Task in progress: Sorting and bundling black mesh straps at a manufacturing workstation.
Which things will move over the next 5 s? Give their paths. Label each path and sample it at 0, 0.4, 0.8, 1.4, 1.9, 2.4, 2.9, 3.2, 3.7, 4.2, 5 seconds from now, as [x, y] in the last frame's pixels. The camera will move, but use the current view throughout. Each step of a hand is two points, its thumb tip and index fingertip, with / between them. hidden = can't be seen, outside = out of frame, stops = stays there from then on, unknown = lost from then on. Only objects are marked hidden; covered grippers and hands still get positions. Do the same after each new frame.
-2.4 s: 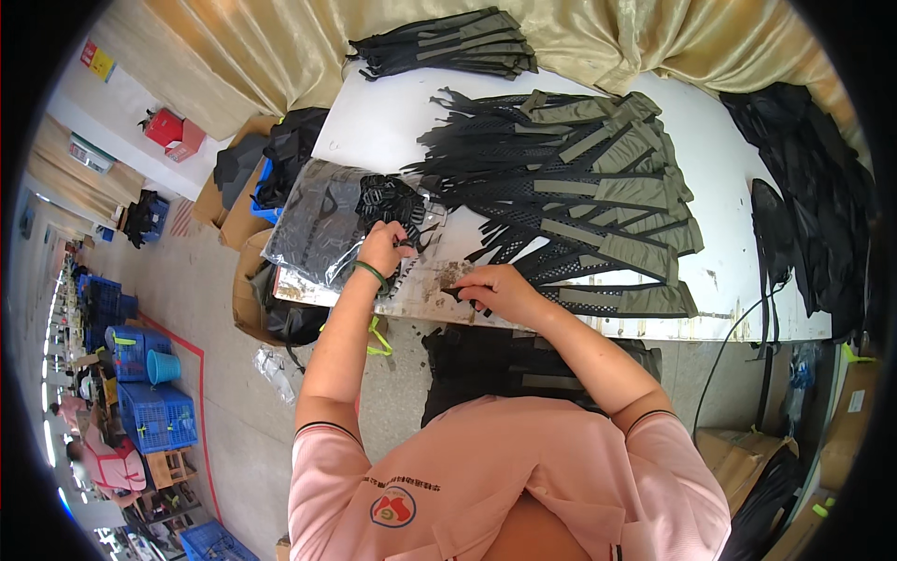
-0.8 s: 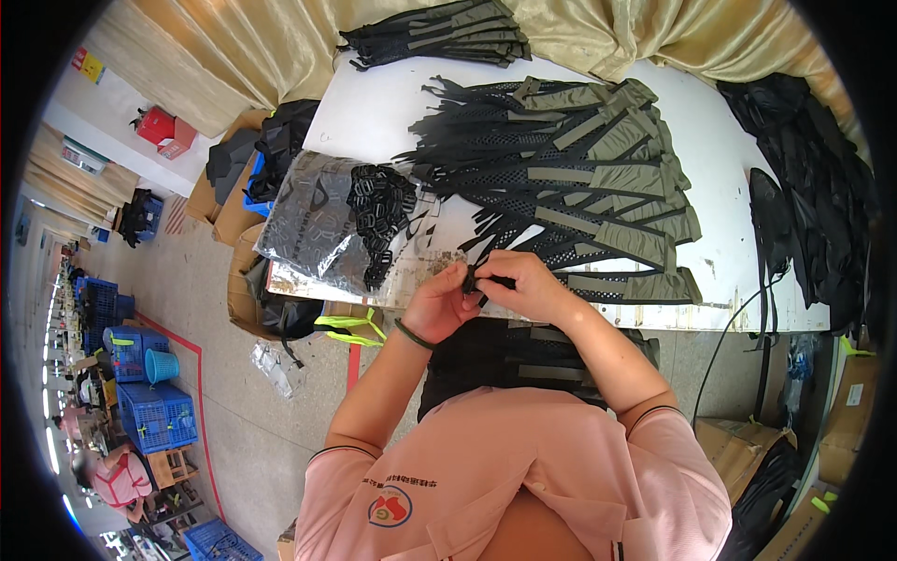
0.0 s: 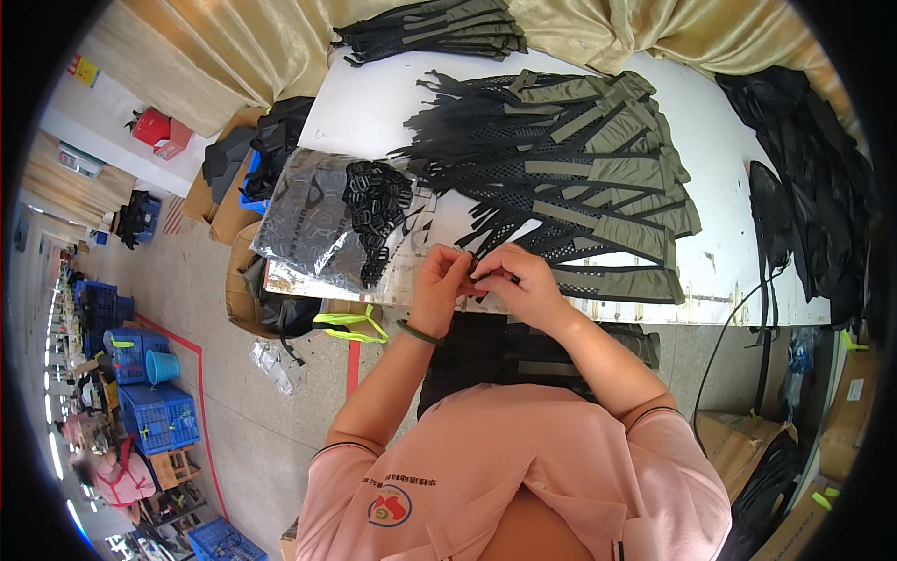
black mesh strap with olive panel: [583, 282] [583, 280] [584, 280] [590, 282] [565, 341] stops
black mesh strap with olive panel: hidden hidden hidden hidden [566, 240] [555, 273] [560, 286] [581, 277] [582, 278] [587, 274] [596, 273]
small black plastic buckle: [472, 269] [484, 273] [487, 276] [496, 281] hidden hidden hidden hidden hidden hidden hidden
left hand: [467, 258]/[465, 263] [478, 272]/[474, 269] [479, 281]/[477, 275] [496, 302]/[488, 280] [460, 345]/[455, 330] [451, 240]/[475, 237] [468, 265]/[484, 269] [451, 271]/[449, 267] [421, 256]/[421, 255] [384, 246]/[370, 233] [422, 248]/[425, 247]
right hand: [487, 280]/[483, 273] [487, 289]/[500, 274] [490, 294]/[504, 280] [498, 275]/[495, 268] [554, 219]/[559, 198] [558, 271]/[561, 261] [585, 284]/[586, 280] [588, 275]/[588, 259] [471, 283]/[461, 272] [465, 278]/[461, 274] [478, 272]/[475, 270]

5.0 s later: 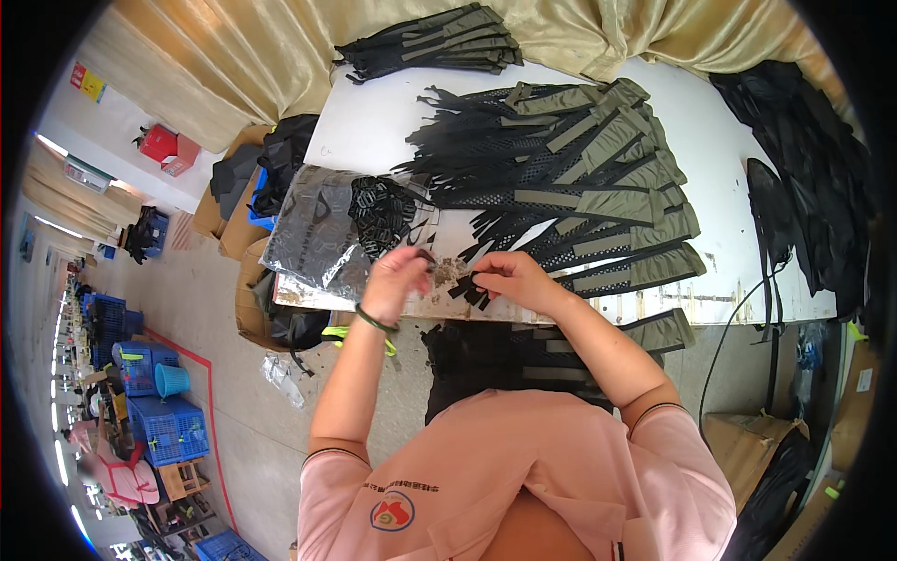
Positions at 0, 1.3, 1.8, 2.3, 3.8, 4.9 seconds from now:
black mesh strap with olive panel: [594, 278] [592, 276] [595, 278] [588, 280] [581, 312] [564, 337]
black mesh strap with olive panel: [555, 199] [555, 199] [555, 199] [555, 199] [555, 199] [547, 260]
small black plastic buckle: [428, 262] [475, 290] [480, 289] [493, 282] [488, 331] hidden
left hand: [424, 260]/[427, 259] [464, 277]/[466, 282] [476, 276]/[477, 283] [483, 277]/[478, 276] [492, 340]/[484, 329] [468, 253]/[479, 246]
right hand: [479, 281]/[475, 280] [491, 296]/[486, 289] [499, 292]/[491, 282] [494, 295]/[503, 281] [508, 296]/[512, 304] [571, 267]/[579, 256]

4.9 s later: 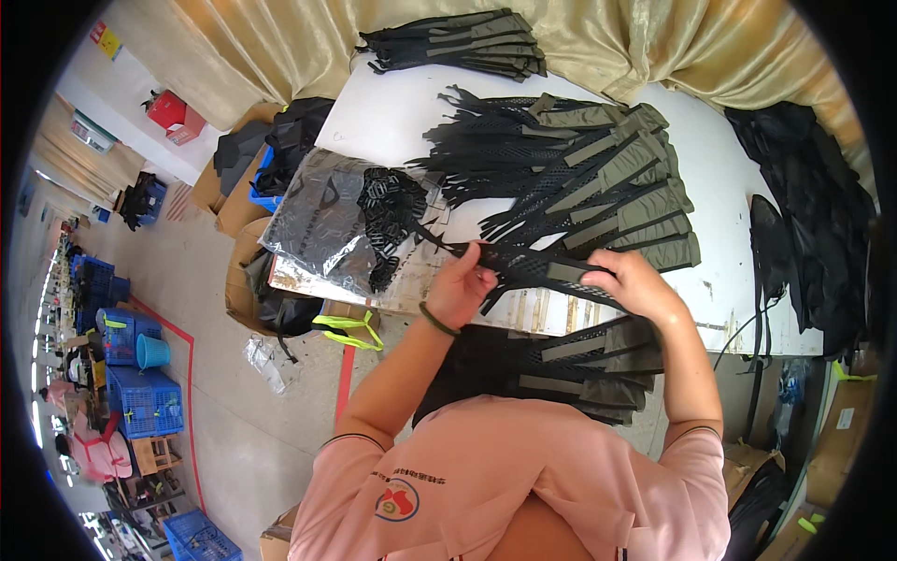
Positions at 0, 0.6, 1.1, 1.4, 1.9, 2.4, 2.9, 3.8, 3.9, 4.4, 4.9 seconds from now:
black mesh strap with olive panel: [561, 272] [599, 300] [602, 298] [600, 297] [605, 300] [603, 300] [605, 301] [602, 295] [605, 296] [605, 295] [605, 304]
small black plastic buckle: hidden hidden hidden [472, 274] [490, 290] [494, 288] [496, 291] [512, 290] [518, 294] [518, 305] [513, 331]
left hand: [484, 255]/[496, 249] [449, 256]/[444, 254] [402, 230]/[394, 218] [459, 262]/[461, 262] [480, 274]/[488, 278] [486, 276]/[492, 281] [488, 279]/[494, 283] [507, 292]/[503, 284] [512, 300]/[507, 286] [515, 321]/[521, 310] [512, 342]/[513, 331]
right hand: [585, 282]/[593, 272] [495, 288]/[486, 275] [493, 290]/[490, 287] [498, 283]/[492, 280] [506, 298]/[499, 295] [504, 294]/[501, 291] [510, 300]/[506, 288] [511, 309]/[526, 295] [516, 305]/[532, 293] [526, 295]/[524, 292] [538, 306]/[537, 303]

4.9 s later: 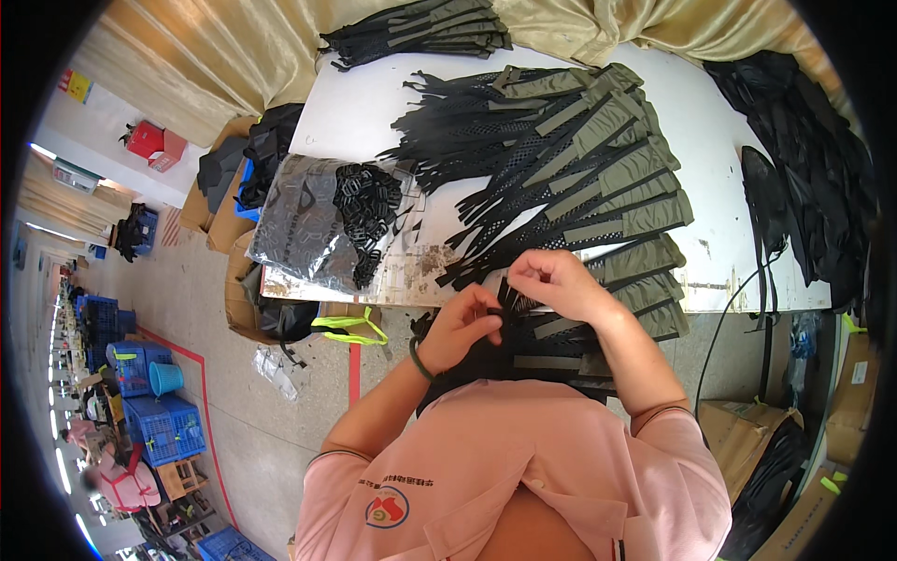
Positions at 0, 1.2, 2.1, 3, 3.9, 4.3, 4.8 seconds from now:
black mesh strap with olive panel: [589, 273] [571, 316] hidden hidden hidden hidden hidden
black mesh strap with olive panel: [579, 231] [593, 282] [582, 290] [592, 287] [595, 285] stops
left hand: [496, 324]/[495, 312] [477, 277]/[472, 271] [465, 284]/[460, 277] [377, 228]/[361, 227] [465, 268]/[476, 271] stops
right hand: [518, 284]/[517, 281] [551, 278]/[545, 253] [476, 290]/[473, 285] [481, 296]/[477, 292] [494, 291]/[488, 290] [495, 289]/[490, 281] [498, 288]/[492, 277]

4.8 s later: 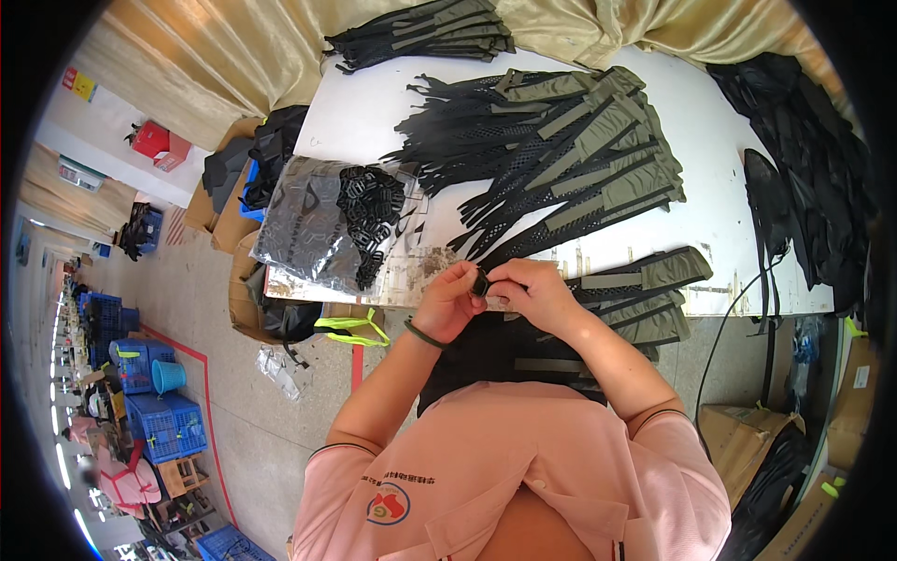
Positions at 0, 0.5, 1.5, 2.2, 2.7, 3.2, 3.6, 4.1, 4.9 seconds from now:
black mesh strap with olive panel: [596, 283] [596, 285] [587, 261] [585, 257] [586, 258] [576, 303] [561, 328] stops
black mesh strap with olive panel: [569, 220] [569, 220] [569, 220] [569, 220] [569, 220] [569, 220] [569, 220] [567, 226] [574, 263]
small black plastic buckle: [481, 285] [484, 281] [497, 279] [503, 277] [501, 281] [482, 319] hidden hidden hidden
left hand: [471, 268]/[476, 272] [471, 267]/[478, 272] [495, 294]/[491, 279] [502, 298]/[499, 276] [502, 304]/[499, 281] [488, 336]/[484, 320] [442, 327]/[422, 308] [467, 290]/[462, 276] [451, 285]/[448, 279]
right hand: [499, 289]/[493, 279] [499, 291]/[492, 280] [500, 288]/[517, 276] [510, 287]/[527, 273] [522, 271]/[517, 263] [549, 286]/[556, 281] [535, 275]/[535, 268] [505, 276]/[503, 270] [470, 294]/[465, 284]

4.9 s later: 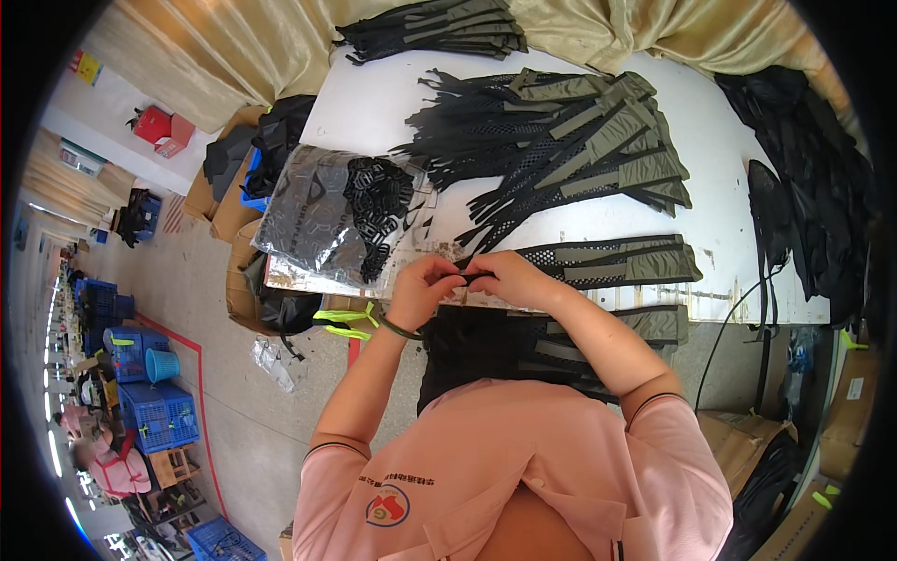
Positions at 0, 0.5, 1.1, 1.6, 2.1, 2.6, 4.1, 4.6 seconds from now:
small black plastic buckle: hidden hidden hidden hidden [387, 223] [470, 267] [478, 267] [485, 259]
left hand: [458, 282]/[456, 275] [387, 224]/[380, 223] [392, 225]/[371, 220] [390, 229]/[369, 224] [396, 225]/[386, 226] [456, 256]/[470, 259] [466, 256]/[473, 258] [478, 256]/[480, 258]
right hand: [477, 291]/[472, 280] [466, 285]/[464, 281] [471, 287]/[469, 281] [474, 286]/[473, 279] [481, 279]/[478, 271] [490, 273]/[482, 271] [492, 278]/[490, 267] [503, 269]/[497, 264]

